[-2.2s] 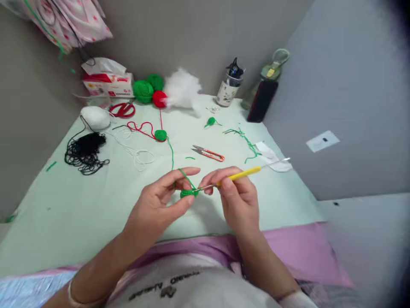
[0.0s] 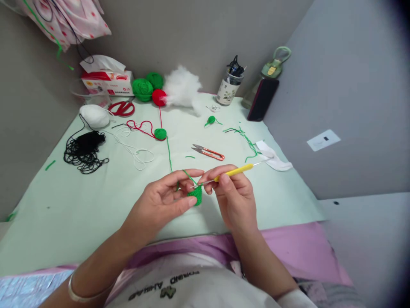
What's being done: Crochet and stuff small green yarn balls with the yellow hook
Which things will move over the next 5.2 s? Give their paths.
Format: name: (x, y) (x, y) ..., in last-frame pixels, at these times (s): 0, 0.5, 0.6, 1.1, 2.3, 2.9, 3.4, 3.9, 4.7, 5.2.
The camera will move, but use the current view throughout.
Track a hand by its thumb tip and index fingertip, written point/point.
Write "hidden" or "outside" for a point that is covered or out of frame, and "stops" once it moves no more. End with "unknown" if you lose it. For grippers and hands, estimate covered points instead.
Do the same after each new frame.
yellow crochet hook: (233, 172) (242, 174) (245, 180) (240, 222) (218, 239) (249, 201) (244, 185) (234, 192) (227, 222) (232, 182)
small green crochet piece: (195, 195) (190, 197) (189, 196) (185, 187) (188, 186) (189, 192) (187, 189) (191, 189) (194, 198) (195, 192)
left hand: (199, 196)/(202, 174) (193, 197)/(199, 178) (193, 196)/(199, 177) (186, 190)/(195, 172) (192, 187)/(192, 162) (192, 188)/(196, 165) (187, 191)/(200, 178) (197, 189)/(198, 169) (196, 186)/(202, 170) (197, 188)/(205, 171)
right hand: (219, 174)/(210, 178) (222, 182)/(210, 186) (220, 185)/(208, 188) (206, 203)/(193, 199) (199, 197)/(188, 196) (215, 194)/(207, 189) (223, 186)/(215, 186) (204, 191)/(195, 187) (205, 195)/(194, 189) (210, 182)/(201, 182)

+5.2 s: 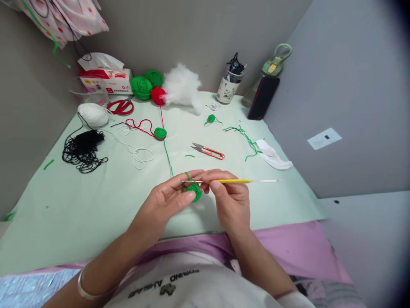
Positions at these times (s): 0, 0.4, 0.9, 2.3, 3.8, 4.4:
yellow crochet hook: (232, 181) (234, 172) (240, 173) (242, 211) (215, 236) (246, 175)
left hand: (197, 187)/(205, 170) (196, 195)/(200, 173) (191, 194)/(197, 172) (194, 189)/(199, 167) (201, 188)/(199, 162) (194, 187)/(206, 172)
right hand: (210, 181)/(201, 181) (218, 175)/(211, 179) (222, 178)/(212, 185) (210, 197)/(200, 193) (203, 198)/(191, 194) (230, 179)/(221, 183)

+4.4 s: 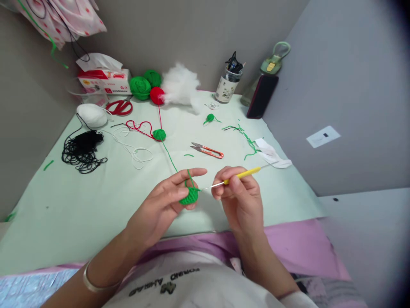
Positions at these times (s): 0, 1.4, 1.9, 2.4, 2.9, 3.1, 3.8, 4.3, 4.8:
yellow crochet hook: (243, 174) (213, 238) (239, 188) (244, 177) (244, 190) (269, 190) (217, 124) (207, 127) (207, 127)
small green crochet piece: (190, 196) (193, 192) (194, 194) (189, 195) (201, 198) (213, 216) (185, 143) (192, 147) (199, 138)
left hand: (192, 186)/(204, 170) (198, 191)/(196, 162) (199, 189)/(199, 167) (192, 184)/(200, 171) (203, 197)/(190, 186) (217, 215)/(208, 189) (184, 135)/(183, 136) (184, 140)/(185, 143) (193, 164)/(196, 165)
right hand: (227, 177)/(219, 181) (199, 200)/(186, 199) (209, 189)/(199, 184) (225, 177)/(216, 180) (211, 185)/(202, 184) (216, 173)/(208, 172) (217, 134)/(214, 136) (190, 152)/(188, 145) (199, 137)/(198, 134)

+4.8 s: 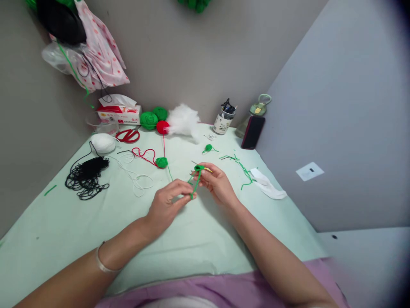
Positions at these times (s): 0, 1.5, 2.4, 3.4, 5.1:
small green crochet piece: (199, 169) (184, 182) (188, 179) (184, 186) (184, 186)
left hand: (193, 195)/(196, 197) (184, 180)/(182, 179) (188, 186)/(187, 173) (172, 164)/(170, 163) (189, 127)/(189, 121)
right hand: (199, 170)/(198, 166) (183, 193)/(185, 200) (193, 178)/(191, 187) (195, 183)/(190, 179) (225, 94)/(229, 94)

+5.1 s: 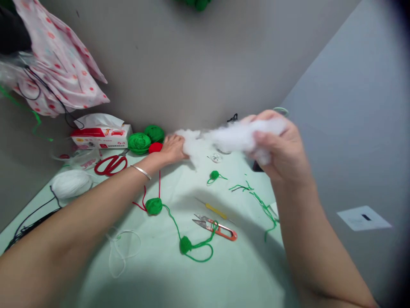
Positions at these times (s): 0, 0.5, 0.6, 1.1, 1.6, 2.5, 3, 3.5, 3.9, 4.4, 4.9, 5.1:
small green crochet piece: (185, 245) (185, 245) (185, 245) (185, 245) (185, 245) (191, 241) (186, 245) (187, 243) (189, 234) (194, 226) stops
tuft of white stuffing: (247, 137) (214, 138) (207, 139) (220, 139) (197, 190) (175, 290) (170, 277) (150, 271) (185, 285) (187, 291) (180, 277) (174, 276)
left hand: (190, 150)/(189, 142) (194, 143)/(191, 125) (196, 142)/(195, 124) unknown
right hand: (254, 132)/(257, 128) (206, 131)/(208, 129) (200, 134)/(201, 128) (214, 123)/(218, 134) (199, 166)/(189, 168) (202, 273)/(203, 281) (220, 274)/(219, 278) (185, 305)/(200, 305) (189, 285)/(199, 285) (199, 252)/(210, 272) (192, 266)/(201, 285) (186, 278)/(193, 295)

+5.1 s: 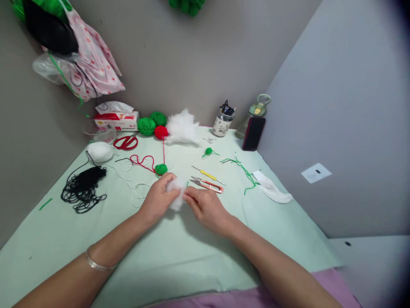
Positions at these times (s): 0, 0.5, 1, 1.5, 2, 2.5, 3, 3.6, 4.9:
small green crochet piece: (192, 181) (192, 181) (185, 185) (189, 184) (189, 189) (176, 216) (188, 197) hidden hidden
tuft of white stuffing: (177, 193) (184, 195) (182, 204) (168, 201) (176, 202) (168, 191) (179, 191) (182, 195) (183, 203)
left hand: (181, 189)/(180, 188) (187, 187)/(189, 185) (187, 192)/(180, 190) (176, 181)/(177, 182) (186, 192)/(188, 188) (175, 175)/(175, 172) (183, 182)/(187, 177) (186, 191)/(184, 187) (190, 188)/(188, 187)
right hand: (185, 195)/(189, 204) (189, 188)/(200, 194) (190, 198)/(196, 202) (189, 187)/(189, 201) (187, 194)/(189, 208) (176, 212)/(189, 217) (186, 194)/(194, 203) (191, 190)/(195, 199) (188, 191)/(197, 198)

